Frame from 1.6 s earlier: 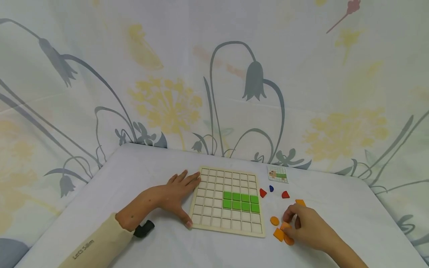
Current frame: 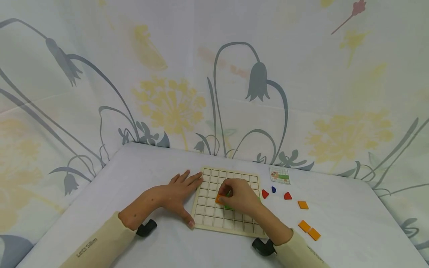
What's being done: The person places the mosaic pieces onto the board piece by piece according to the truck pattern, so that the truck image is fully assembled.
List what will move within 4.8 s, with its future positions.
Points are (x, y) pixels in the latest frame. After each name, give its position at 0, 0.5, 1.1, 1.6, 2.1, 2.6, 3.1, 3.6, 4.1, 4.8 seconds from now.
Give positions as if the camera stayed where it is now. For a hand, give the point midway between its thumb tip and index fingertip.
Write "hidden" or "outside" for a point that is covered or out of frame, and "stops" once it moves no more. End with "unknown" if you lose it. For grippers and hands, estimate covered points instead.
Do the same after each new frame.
orange square tile: (281, 236) (281, 236) (281, 236) (280, 236) (277, 234) (256, 223) (225, 204) (211, 198) (211, 202) (211, 202)
right hand: (221, 197) (221, 200) (252, 207) (280, 231) (277, 233) (257, 221) (228, 202) (212, 193) (217, 197) (297, 214)

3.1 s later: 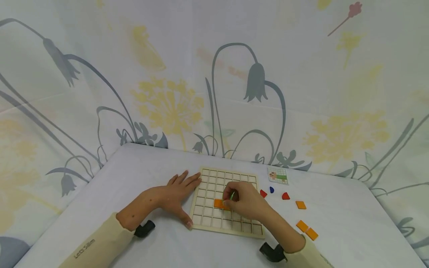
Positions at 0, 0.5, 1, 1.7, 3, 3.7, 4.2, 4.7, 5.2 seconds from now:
orange square tile: (223, 204) (210, 198) (209, 202) stops
orange square tile: (302, 226) (302, 226) (302, 226) (302, 226) (230, 196) (200, 196) (200, 201) stops
right hand: (226, 202) (211, 194) (216, 197) (295, 214) (231, 197) (203, 193) (212, 197) (271, 209) (308, 226)

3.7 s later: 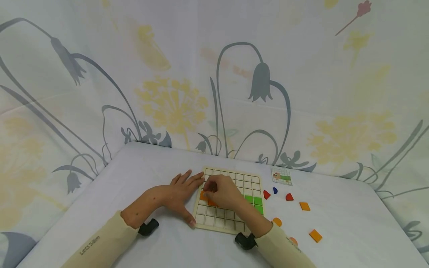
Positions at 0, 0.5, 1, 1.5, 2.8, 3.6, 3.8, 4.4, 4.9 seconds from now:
orange square tile: (316, 236) (316, 236) (315, 236) (315, 236) (238, 192) (222, 195) stops
right hand: (207, 192) (215, 196) (275, 209) (312, 227) (238, 192) (227, 191) (240, 192) (302, 199) (303, 203)

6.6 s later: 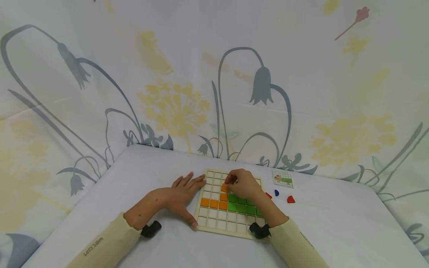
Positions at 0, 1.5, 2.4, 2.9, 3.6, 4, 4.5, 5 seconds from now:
red quarter-circle tile: (269, 196) (268, 194) (219, 184) (215, 189) stops
right hand: (228, 185) (268, 194) (221, 182) (218, 186) (260, 186) (289, 196) (290, 201) (292, 202)

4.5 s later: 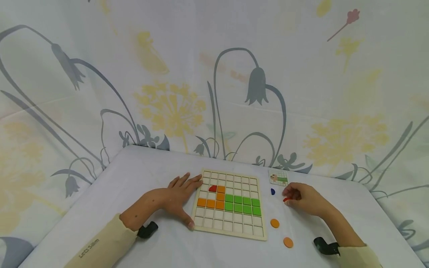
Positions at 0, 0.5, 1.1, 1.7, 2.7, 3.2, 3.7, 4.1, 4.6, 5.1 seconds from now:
red quarter-circle tile: (286, 199) (286, 200) (257, 193) (218, 188) (203, 195) stops
blue semicircle tile: (273, 191) (273, 191) (273, 191) (273, 191) (273, 191) (272, 191) (271, 191) (269, 193) (254, 190) (221, 189)
right hand: (286, 200) (287, 200) (259, 192) (220, 188) (207, 190) (248, 184) (274, 191) (273, 194) (257, 189) (224, 189)

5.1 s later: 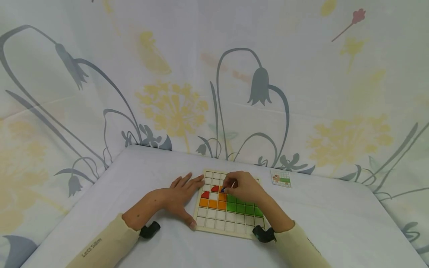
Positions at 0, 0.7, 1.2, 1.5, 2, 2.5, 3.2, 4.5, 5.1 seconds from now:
blue semicircle tile: (223, 190) (212, 197) stops
orange round tile: (277, 224) (277, 224) (277, 224) (277, 224) (277, 224) (277, 223) (251, 219) stops
right hand: (227, 190) (214, 195) (216, 193) (235, 194) (275, 215) (276, 221) (252, 216) (260, 222) (283, 242)

